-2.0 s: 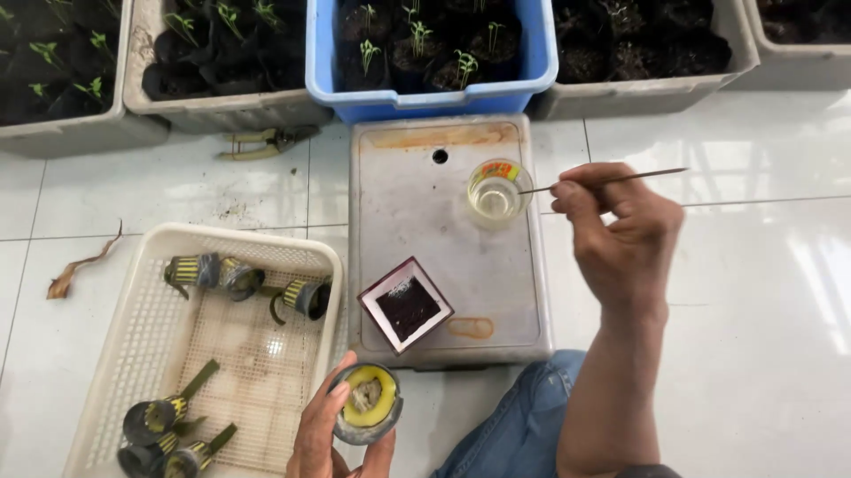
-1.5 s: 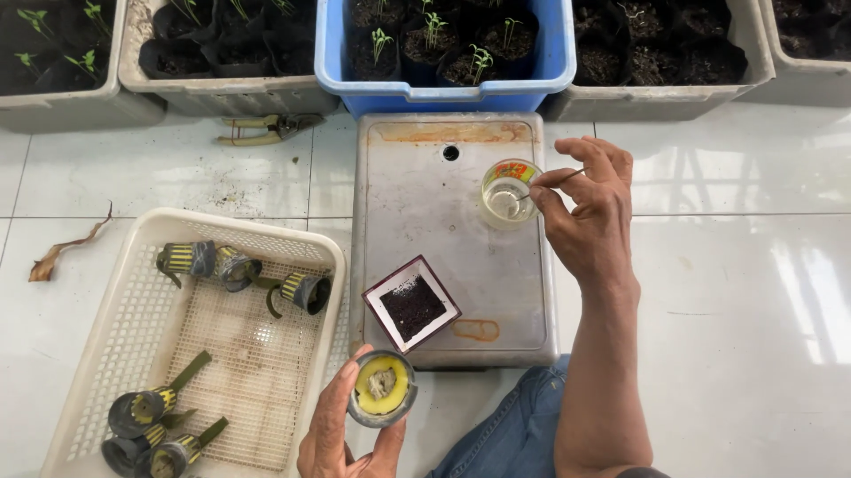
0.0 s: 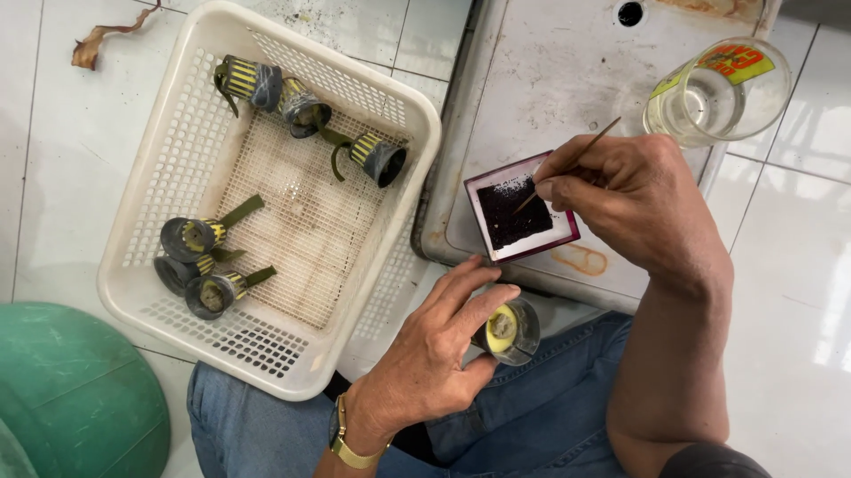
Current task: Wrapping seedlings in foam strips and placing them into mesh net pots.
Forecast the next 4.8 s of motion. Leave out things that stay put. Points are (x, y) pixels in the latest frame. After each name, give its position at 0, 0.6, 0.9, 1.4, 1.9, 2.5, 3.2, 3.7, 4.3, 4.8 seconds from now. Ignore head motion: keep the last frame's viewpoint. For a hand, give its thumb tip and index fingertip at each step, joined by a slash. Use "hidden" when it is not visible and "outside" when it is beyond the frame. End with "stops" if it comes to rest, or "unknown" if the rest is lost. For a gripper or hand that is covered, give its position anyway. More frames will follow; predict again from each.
thin wooden stick: (568, 165) (608, 146) (664, 144) (608, 254) (578, 247) (577, 266) (577, 254) (597, 248) (537, 196) (499, 205)
yellow net pot with grey rim: (505, 329) (460, 278) (436, 255) (438, 271) (440, 266) (439, 261) (429, 254) (427, 252) (216, 314) (271, 289)
left hand: (482, 356)/(514, 290) (459, 321)/(460, 237) (454, 283)/(403, 206) (444, 298)/(409, 233) (448, 292)/(409, 227) (445, 290)/(432, 251) (450, 284)/(430, 246) (439, 275)/(392, 224) (244, 319)/(185, 295) (300, 296)/(257, 280)
right hand: (552, 179)/(546, 178) (577, 175)/(571, 170) (639, 159)/(629, 161) (552, 267)/(546, 251) (527, 261)/(529, 248) (522, 278)/(508, 256) (526, 268)/(521, 246) (539, 249)/(541, 231) (550, 210)/(536, 202) (502, 210)/(501, 217)

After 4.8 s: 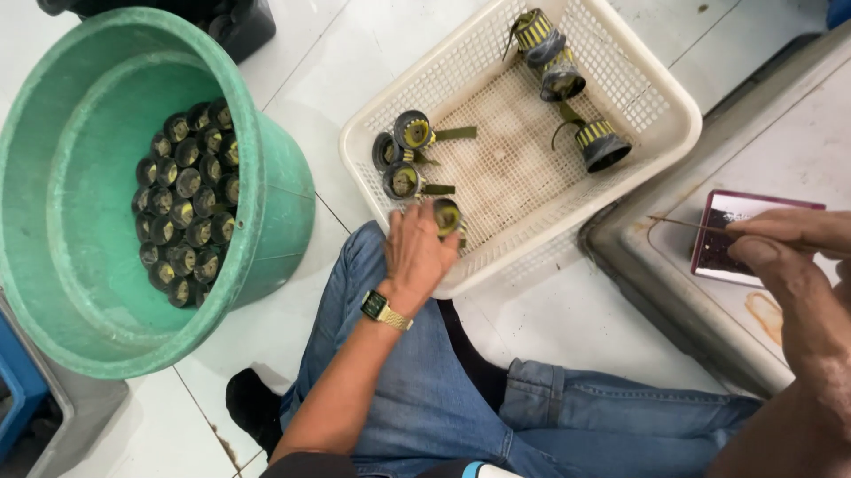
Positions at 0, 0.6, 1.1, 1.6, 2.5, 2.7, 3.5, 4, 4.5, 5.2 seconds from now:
thin wooden stick: (765, 239) (772, 234) (791, 234) (797, 235) outside outside outside outside outside (837, 368)
yellow net pot with grey rim: (447, 220) (450, 201) (438, 211) (425, 206) (418, 205) stops
yellow net pot with dark rim: (601, 145) (601, 145) (601, 145) (601, 145) (601, 123) (610, 169) (656, 237) (652, 239) stops
left hand: (463, 239)/(436, 209) (461, 215)/(432, 196) (444, 231)/(423, 201) (430, 223)/(412, 215) (589, 145)/(612, 92) (619, 198)/(604, 129) (656, 266)/(667, 187) (659, 268)/(658, 190) (648, 263)/(650, 187) (653, 264)/(653, 192)
right hand: (764, 245)/(759, 251) (758, 228)/(755, 228) (773, 227)/(772, 215) (764, 230)/(764, 232) outside outside (764, 302)/(793, 285) (746, 295)/(777, 279) (724, 296)/(745, 272) (713, 289)/(734, 266)

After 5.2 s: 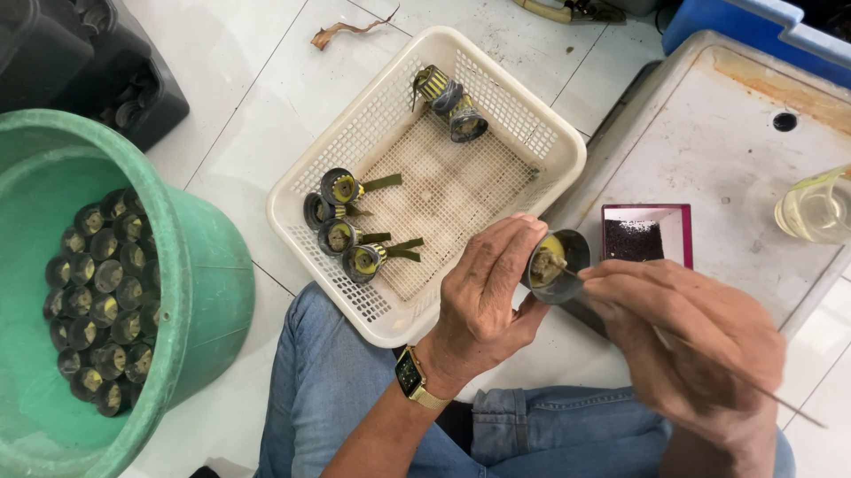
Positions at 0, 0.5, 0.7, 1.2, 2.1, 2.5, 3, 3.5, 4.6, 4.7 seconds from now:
thin wooden stick: (687, 344) (656, 342) (663, 342) (668, 344) (687, 320) (691, 322) (708, 318) (709, 324) (678, 324) (699, 330)
yellow net pot with dark rim: (555, 266) (557, 266) (556, 266) (560, 266) (565, 272) (564, 271) (570, 274) (570, 265) (566, 261) (563, 260)
right hand: (596, 296)/(603, 276) (575, 303)/(579, 282) (579, 302)/(584, 285) (579, 299)/(588, 281) (597, 288)/(607, 264) (602, 300)/(603, 277) (616, 291)/(624, 269) (609, 288)/(615, 270) (596, 285)/(602, 272) (605, 289)/(613, 272)

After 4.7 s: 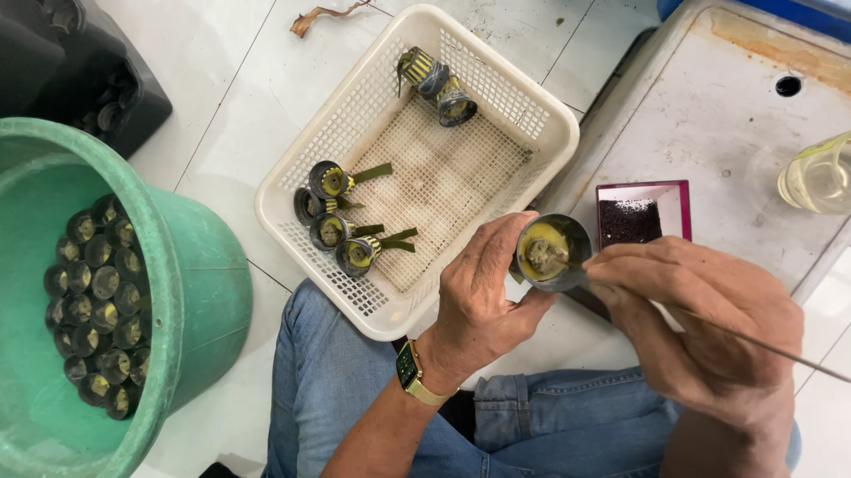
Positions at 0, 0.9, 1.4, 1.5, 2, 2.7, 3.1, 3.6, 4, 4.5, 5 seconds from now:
thin wooden stick: (699, 320) (671, 325) (707, 247) (716, 228) (786, 237) (758, 285) (721, 310) (735, 301) (728, 300) (713, 289) (747, 297)
yellow net pot with dark rim: (552, 252) (557, 261) (573, 275) (581, 278) (585, 255) (571, 244) stops
left hand: (561, 282)/(528, 212) (556, 292)/(543, 218) (561, 308)/(567, 215) (570, 310)/(581, 231) (570, 291)/(577, 251) (564, 279)/(557, 239) (565, 284)/(568, 247) (561, 286)/(567, 257) stops
right hand: (599, 278)/(607, 261) (581, 282)/(589, 271) (619, 258)/(626, 244) (631, 253)/(638, 239) (674, 244)/(688, 227) (646, 252)/(678, 230) (619, 263)/(637, 245) (621, 263)/(643, 246) (623, 255)/(647, 238) (618, 257)/(635, 240) (634, 258)/(650, 239)

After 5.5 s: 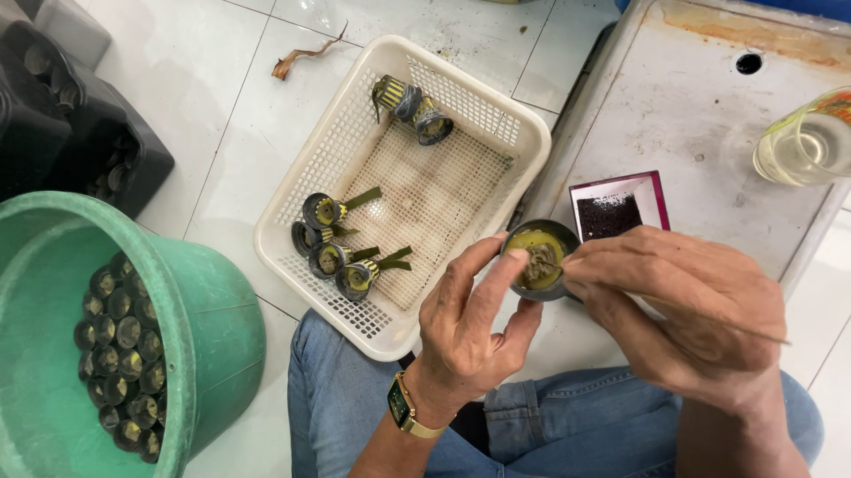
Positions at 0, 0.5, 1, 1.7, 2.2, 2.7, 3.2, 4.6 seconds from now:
thin wooden stick: (668, 303) (694, 353) (683, 318) outside outside outside (778, 229) (711, 240)
yellow net pot with dark rim: (540, 259) (540, 261) (539, 265) (512, 284) (531, 282) (514, 268) (574, 358) (571, 326)
left hand: (540, 294)/(530, 256) (531, 295)/(527, 255) (540, 296)/(525, 260) (528, 313)/(487, 241) (537, 317)/(511, 234) (527, 306)/(501, 220) (559, 385)/(586, 308) (547, 361)/(580, 288)
right hand: (573, 276)/(584, 258) (599, 314)/(596, 286) (586, 284)/(585, 265) outside outside outside (742, 243)/(738, 235) (684, 259)/(671, 252)

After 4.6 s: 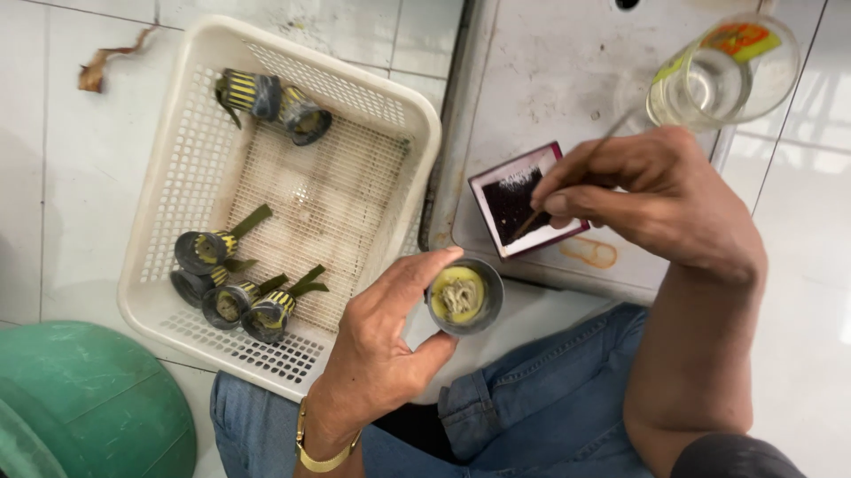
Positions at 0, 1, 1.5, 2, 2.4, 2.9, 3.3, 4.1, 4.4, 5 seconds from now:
thin wooden stick: (576, 171) (583, 260) (554, 253) (557, 280) (521, 293) (555, 234) (550, 218) (552, 198) (555, 200) (598, 225)
yellow net pot with dark rim: (464, 295) (422, 264) (422, 254) (408, 248) (404, 257) (230, 286) (219, 220) (237, 241) (238, 241) (236, 231)
left hand: (450, 336)/(462, 255) (430, 303)/(369, 224) (437, 295)/(383, 221) (425, 285)/(402, 240) (423, 290)/(400, 250) (273, 292)/(178, 264) (235, 224)/(181, 210) (264, 238)/(205, 234) (262, 241)/(201, 236) (263, 229)/(206, 223)
right hand: (556, 195)/(543, 191) (552, 252)/(541, 239) (492, 254)/(493, 236) (484, 282)/(466, 252) (459, 292)/(451, 265) (535, 242)/(527, 224) (531, 233)/(531, 228) (533, 207)/(538, 200) (533, 211)/(540, 202) (542, 225)/(539, 206)

